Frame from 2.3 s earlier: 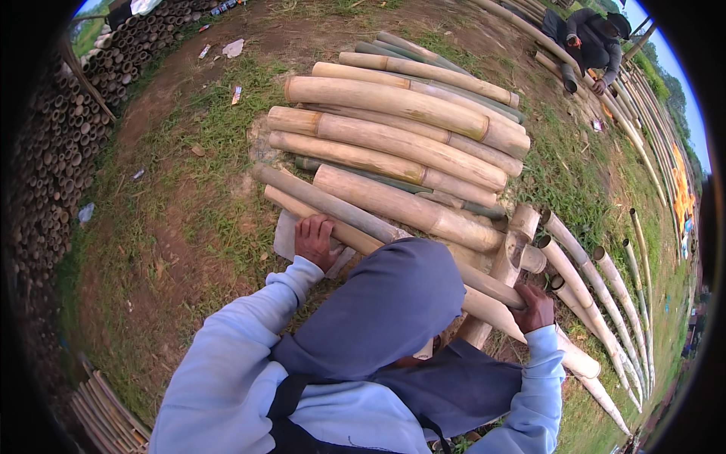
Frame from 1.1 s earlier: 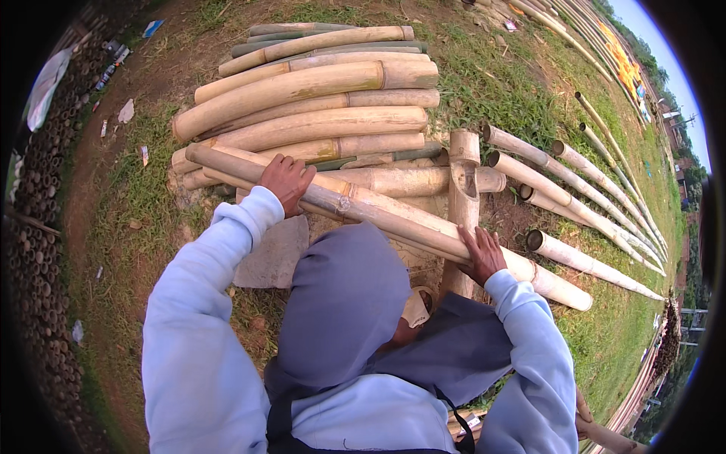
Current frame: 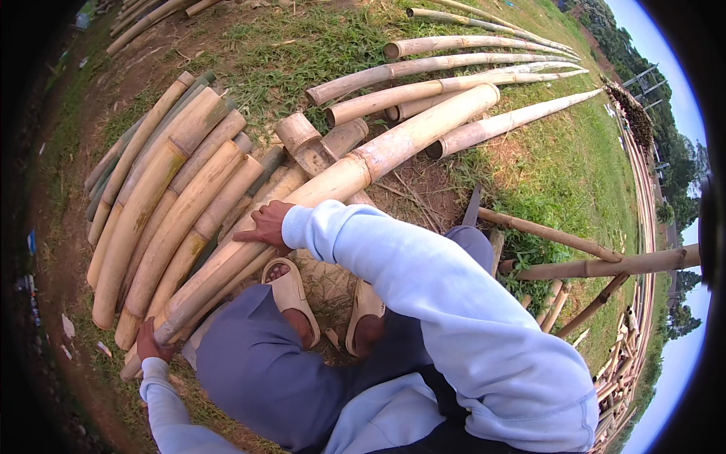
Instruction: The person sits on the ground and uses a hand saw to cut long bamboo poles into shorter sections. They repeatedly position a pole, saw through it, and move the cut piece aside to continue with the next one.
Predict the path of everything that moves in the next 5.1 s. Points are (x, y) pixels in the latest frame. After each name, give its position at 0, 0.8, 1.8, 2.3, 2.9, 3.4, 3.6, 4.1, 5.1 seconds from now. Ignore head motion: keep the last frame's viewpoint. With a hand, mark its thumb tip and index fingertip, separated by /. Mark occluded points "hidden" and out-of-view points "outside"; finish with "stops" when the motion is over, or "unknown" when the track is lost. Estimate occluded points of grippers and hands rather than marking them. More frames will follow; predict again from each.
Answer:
thick pale bamboo pole: (304, 202) (255, 237) (303, 188) (313, 186) (309, 183) (298, 200) (301, 199) (305, 208) (302, 212)
thin grey bamboo measuring strip: (213, 284) (192, 298) (202, 265) (193, 268) (183, 278) (189, 278) (198, 280) stops
hand saw with black and orange handle: (471, 212) hidden (457, 238) (469, 228) (603, 290) (353, 268) (338, 259) (344, 261) (350, 267)
left hand: (171, 349)/(149, 319) (259, 269)/(238, 233) (232, 270)/(219, 224) (241, 262)/(228, 222) (241, 235)/(234, 213) (246, 238)/(237, 214) (251, 242)/(241, 220) (257, 259)/(249, 222) (262, 266)/(250, 222)
right hand: (279, 256)/(232, 236) (294, 241)/(248, 212) (443, 297)/(456, 291) (441, 291)/(454, 282) (573, 368)/(579, 353) (383, 339)/(389, 321) (367, 331)/(376, 319) (370, 336)/(374, 321) (382, 338)/(381, 324)

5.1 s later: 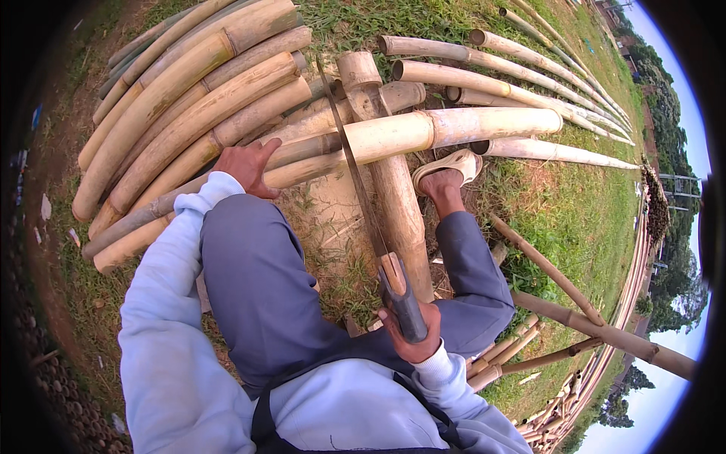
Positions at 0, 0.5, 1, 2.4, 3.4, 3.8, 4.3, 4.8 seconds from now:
thin grey bamboo measuring strip: (204, 184) (209, 180) (207, 181) (213, 176) (217, 175) (219, 178) (218, 184) (211, 185)
hand saw with black and orange handle: (372, 225) (369, 210) (370, 218) (379, 239) (365, 177) (375, 226) (368, 207) (361, 173)
left hand: (275, 191)/(279, 142) (277, 193)/(279, 142) (275, 191)/(279, 141) (275, 192)/(279, 141) (287, 190)/(286, 129) (291, 180)/(278, 139) (301, 185)/(280, 143) (299, 173)/(276, 147)
right hand: (381, 309)/(386, 295) (379, 299)/(386, 293) (380, 306)/(385, 298) (387, 317)/(392, 308) (375, 251)/(378, 241) (382, 304)/(387, 292) (383, 292)/(388, 284) (372, 248)/(376, 241)

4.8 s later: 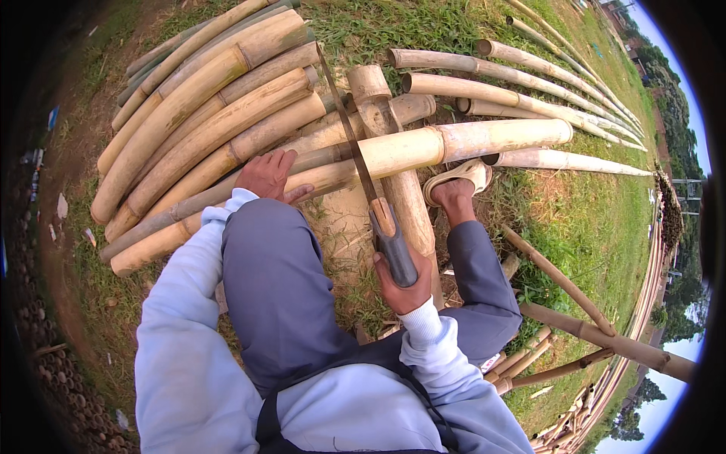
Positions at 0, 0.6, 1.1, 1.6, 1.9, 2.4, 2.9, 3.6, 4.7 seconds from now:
thick pale bamboo pole: (349, 167) (324, 181) (315, 176) (304, 172) (305, 152) (326, 124) (331, 117) (339, 120) (341, 118)
thin grey bamboo measuring strip: (223, 193) (157, 247) (164, 290) (164, 290) (164, 290) hidden hidden hidden hidden
hand saw with black and orange handle: (366, 184) (375, 188) (371, 184) (374, 176) (370, 162) (374, 126) (371, 116) (385, 209) (377, 219)
left hand: (309, 184)/(286, 160) (252, 195)/(239, 183) (250, 223)/(247, 201) (255, 200)/(252, 161) (249, 187)/(249, 141) (253, 164)/(256, 118) (278, 156)/(279, 98) (298, 149)/(297, 106) (295, 150)/(294, 107)
right hand: (377, 256)/(381, 249) (383, 261)/(386, 250) (382, 260)/(386, 250) (384, 259)/(388, 252) (373, 240)/(377, 230) (376, 193)/(382, 187) (371, 180)/(376, 175) (395, 292)/(398, 275) (388, 301)/(390, 283)

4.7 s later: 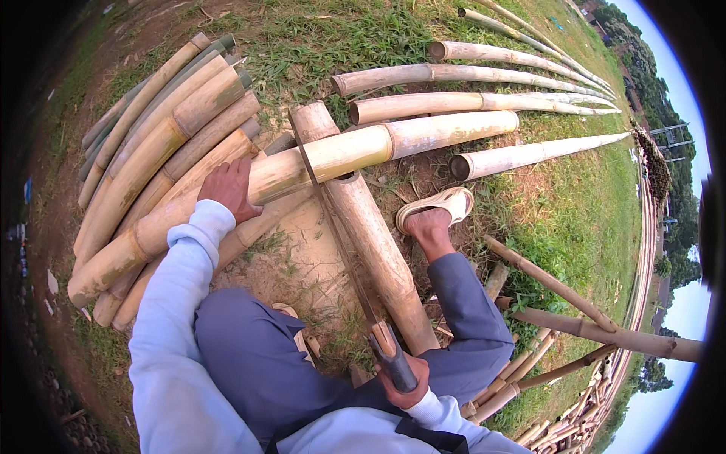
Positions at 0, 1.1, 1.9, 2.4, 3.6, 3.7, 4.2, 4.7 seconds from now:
hand saw with black and orange handle: (349, 278) (330, 222) (360, 270) (362, 275) (360, 251) (336, 191) (354, 246) (373, 289)
left hand: (256, 211)/(246, 165) (251, 206)/(240, 165) (262, 204)/(251, 164) stops
right hand: (373, 359)/(373, 342) (343, 313)/(348, 296) (376, 349)/(377, 335) (380, 364)/(382, 345) (379, 331)/(381, 324) (361, 275)/(366, 276) (374, 325)/(378, 319) (394, 364)/(393, 349)

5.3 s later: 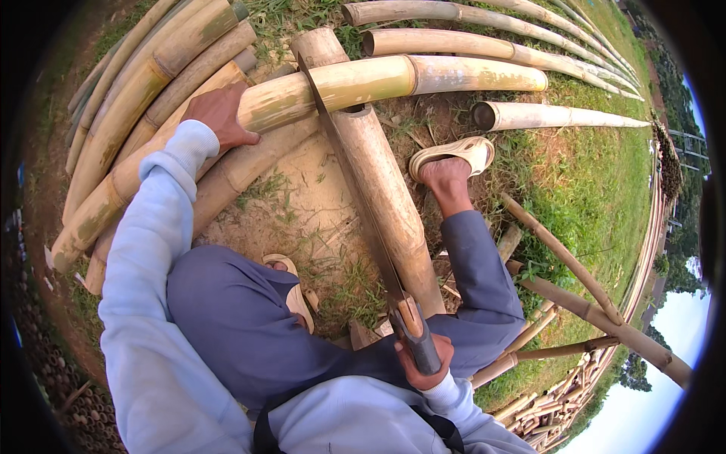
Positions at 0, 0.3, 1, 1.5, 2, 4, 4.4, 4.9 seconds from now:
hand saw with black and orange handle: (374, 238) (334, 111) (342, 138) (330, 104) (321, 110) (364, 174) (384, 227) (379, 217)
right hand: (394, 332)/(396, 313) (346, 201)/(354, 197) (349, 237)/(359, 227) (342, 176)/(350, 177) (325, 188)/(333, 181) (380, 273)/(386, 262) (411, 338)/(416, 326) (399, 319)/(403, 309)

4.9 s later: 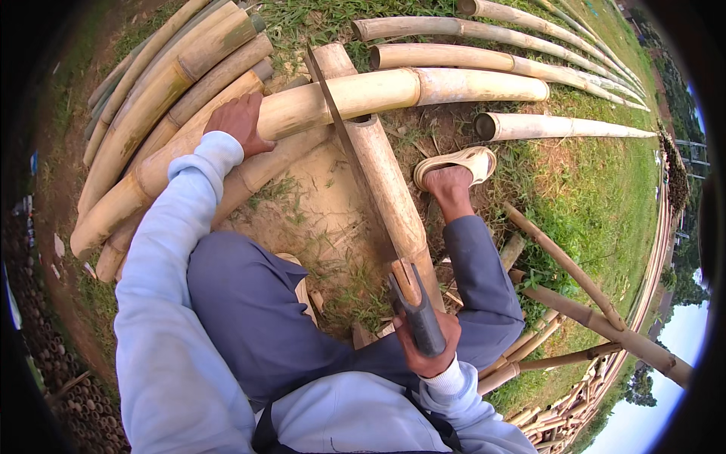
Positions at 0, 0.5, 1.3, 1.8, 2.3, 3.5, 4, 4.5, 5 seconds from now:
hand saw with black and orange handle: (377, 216) (378, 222) (381, 240) (348, 143) (374, 211) (372, 221) (381, 225) (441, 270) (400, 243)
left hand: (266, 145)/(258, 101) (272, 145)/(259, 105) (262, 142)/(251, 102) (264, 144)/(253, 105) (266, 143)/(253, 105) (268, 137)/(254, 100) (260, 141)/(251, 95) (266, 144)/(259, 104) (246, 143)/(251, 100)
right hand: (395, 313)/(399, 303) (403, 317)/(408, 305) (402, 334)/(406, 325) (365, 223)/(370, 218) (392, 303)/(394, 294) (399, 316)/(400, 303) (400, 325)/(406, 317) (434, 378)/(444, 369) (411, 352)/(420, 340)

